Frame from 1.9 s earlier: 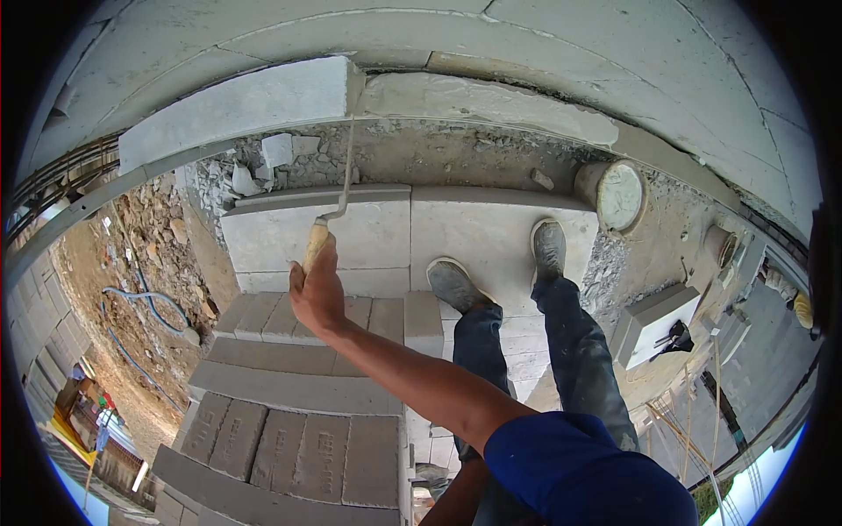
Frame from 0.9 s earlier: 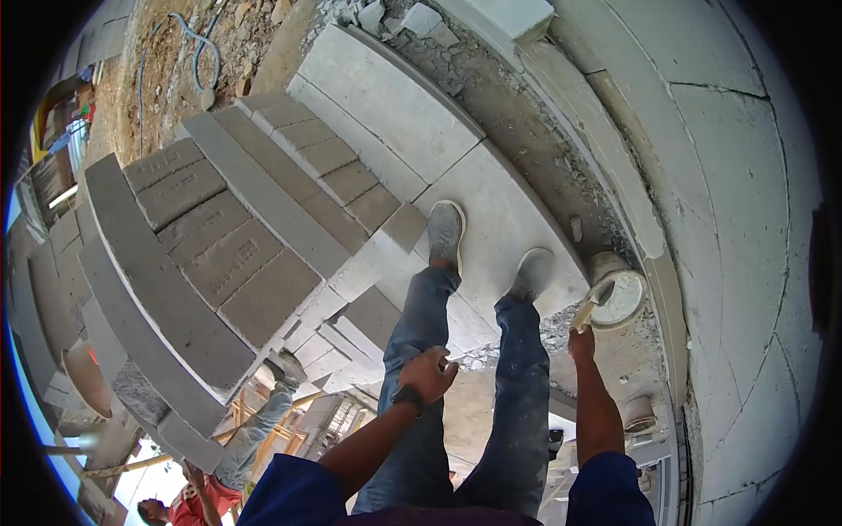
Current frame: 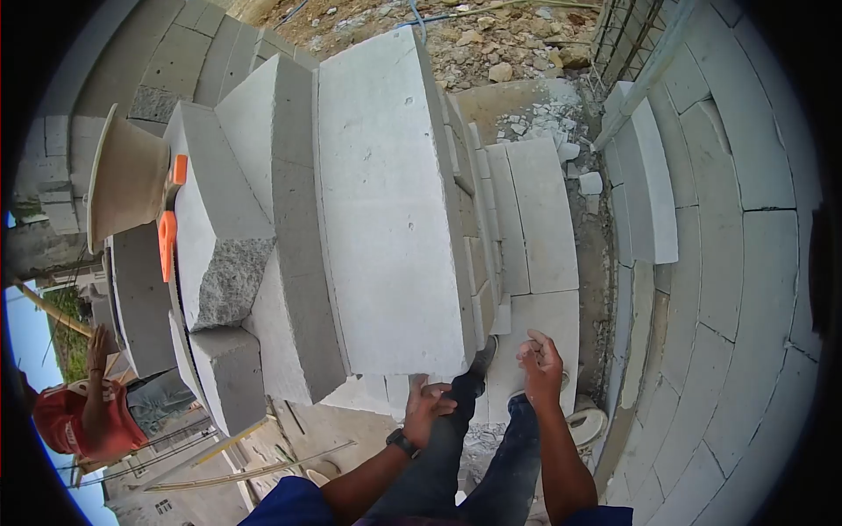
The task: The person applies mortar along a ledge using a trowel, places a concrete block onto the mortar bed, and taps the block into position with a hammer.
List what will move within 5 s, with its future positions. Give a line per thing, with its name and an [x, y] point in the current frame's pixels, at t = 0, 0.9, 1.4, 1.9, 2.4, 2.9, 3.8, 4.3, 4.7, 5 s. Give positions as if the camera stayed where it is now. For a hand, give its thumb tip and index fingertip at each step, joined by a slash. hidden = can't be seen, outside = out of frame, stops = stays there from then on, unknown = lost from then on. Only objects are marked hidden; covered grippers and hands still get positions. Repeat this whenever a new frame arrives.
long light-grey concrete block: [392, 217] [391, 194] [391, 192] [412, 184] [373, 202] [336, 202] [376, 195] [495, 324] [629, 395] [662, 410]
left hand: [432, 390]/[434, 377] [359, 357]/[383, 342] [348, 364]/[373, 334] [426, 359]/[443, 337] [349, 386]/[394, 359] [352, 377]/[389, 367] [367, 382]/[414, 361] [460, 424]/[491, 415] [588, 411]/[607, 401] [628, 411]/[628, 411]
right hand: [523, 349]/[528, 335] [462, 305]/[478, 281] [456, 310]/[476, 280] [483, 294]/[505, 254] [387, 394]/[446, 316] [260, 267]/[293, 184] [307, 212]/[344, 105] [478, 452]/[617, 335] [629, 480]/[688, 426] [653, 468]/[696, 429]

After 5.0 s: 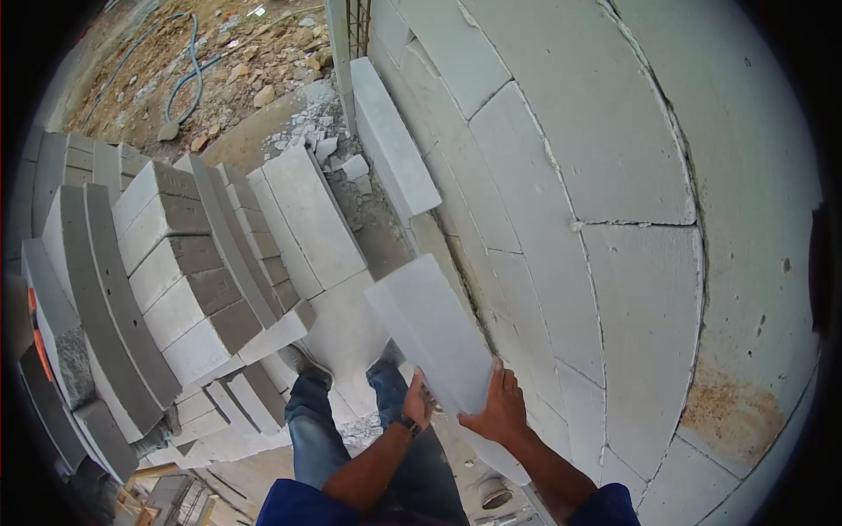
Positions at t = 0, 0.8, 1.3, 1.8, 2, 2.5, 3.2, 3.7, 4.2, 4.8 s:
long light-grey concrete block: [445, 355] [478, 304] [473, 294] [459, 288] [453, 281] [450, 275] [449, 271] stops
left hand: [413, 368]/[431, 365] [478, 327]/[468, 327] [472, 326]/[466, 324] [402, 356]/[399, 358] [365, 344]/[362, 348] [370, 333]/[367, 336] [374, 320]/[369, 325] [377, 314]/[372, 318] [385, 310]/[379, 312] [400, 291]/[390, 292]
right hand: [464, 417]/[500, 360] [478, 337]/[509, 308] [475, 326]/[502, 290] [458, 313]/[486, 278] [454, 305]/[479, 272] [451, 300]/[476, 268] stops

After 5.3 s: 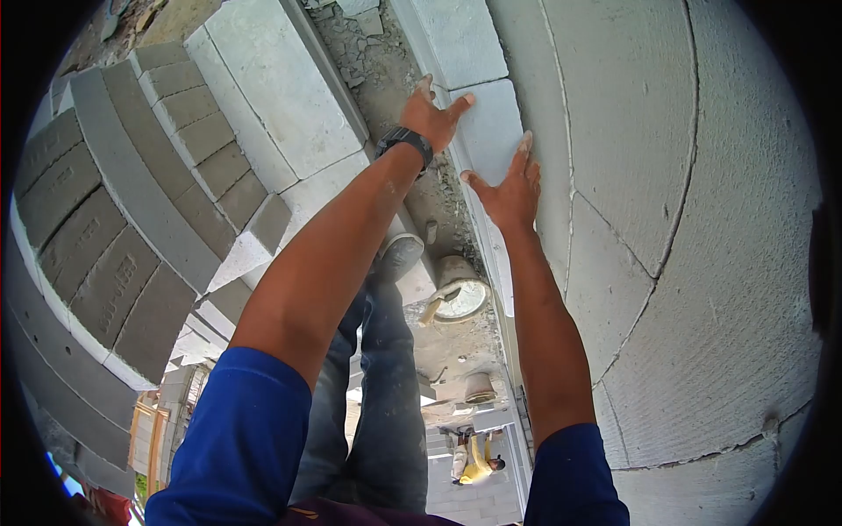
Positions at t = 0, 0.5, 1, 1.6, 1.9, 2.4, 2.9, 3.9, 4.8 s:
long light-grey concrete block: [495, 178] [493, 171] [495, 175] [492, 212] [506, 244] [509, 254] [504, 245] [495, 215] [495, 209]
left hand: [476, 104]/[424, 81] [472, 98]/[436, 80] [472, 100]/[435, 90] [456, 245]/[434, 232] [499, 302]/[483, 275] [461, 372]/[457, 363] [463, 355]/[459, 348] [468, 345]/[464, 337] [462, 337]/[460, 328]
right hand: [468, 179]/[534, 139] [468, 173]/[532, 136] [465, 175]/[532, 137] [509, 231]/[546, 206] [512, 291]/[534, 274] [513, 292]/[531, 278] stops

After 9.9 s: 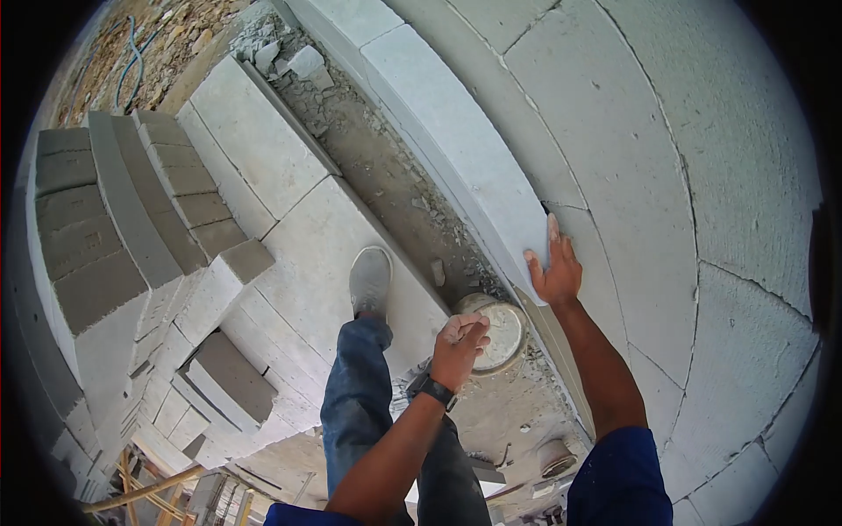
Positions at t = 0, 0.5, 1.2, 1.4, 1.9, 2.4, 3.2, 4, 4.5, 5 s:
long light-grey concrete block: [467, 147] [460, 159] [471, 170] [470, 166] [471, 168] [465, 151] [470, 165] stops
left hand: [483, 320]/[481, 319] [479, 332]/[474, 325] [489, 349]/[482, 341] [489, 349]/[481, 341] [491, 341]/[485, 339] [487, 334]/[486, 331] [484, 305]/[486, 306] [467, 284]/[470, 285] [451, 320]/[450, 310] [475, 417]/[466, 405]
right hand: [530, 255]/[554, 218] [533, 258]/[560, 229] [536, 254]/[560, 248] [537, 253]/[560, 250] [536, 249]/[559, 245] [536, 247]/[561, 244] [481, 175]/[519, 122] [403, 109]/[422, 68] [448, 280]/[458, 252] [498, 449]/[500, 445]

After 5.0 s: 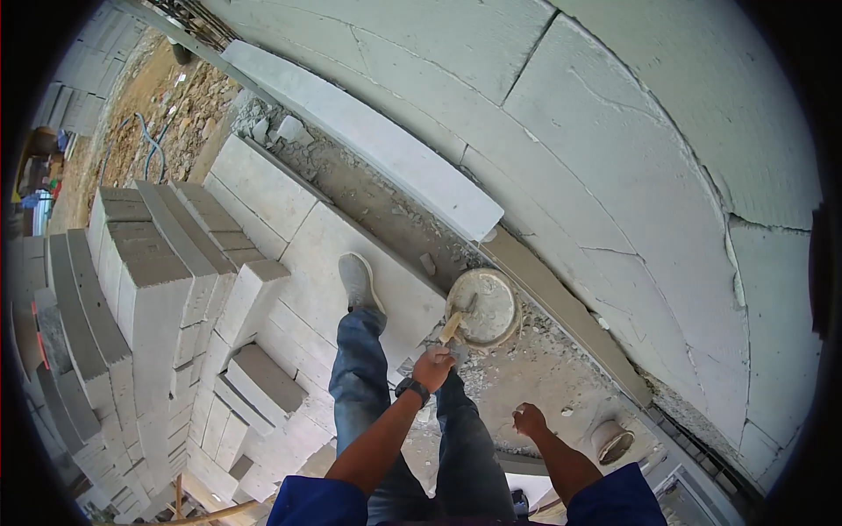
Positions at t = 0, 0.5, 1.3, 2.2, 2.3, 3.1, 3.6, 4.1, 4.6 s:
claw hammer: [556, 448] [556, 448] [556, 448] [556, 448] [556, 448] [556, 450] [555, 455] [551, 449] [485, 354]
left hand: [453, 358]/[447, 351] [455, 361]/[446, 353] [348, 444]/[342, 434] [485, 451]/[480, 437] [483, 459]/[477, 447] [498, 463]/[492, 460] [528, 485]/[519, 480] [489, 440]/[480, 434] [421, 275]/[420, 258]
right hand: [511, 412]/[515, 410] [482, 449]/[486, 448] [463, 491]/[473, 482] [502, 508]/[494, 504] [509, 494]/[501, 491] [557, 436]/[551, 438] [549, 464]/[547, 468] [553, 464]/[554, 462] [486, 392]/[498, 401]

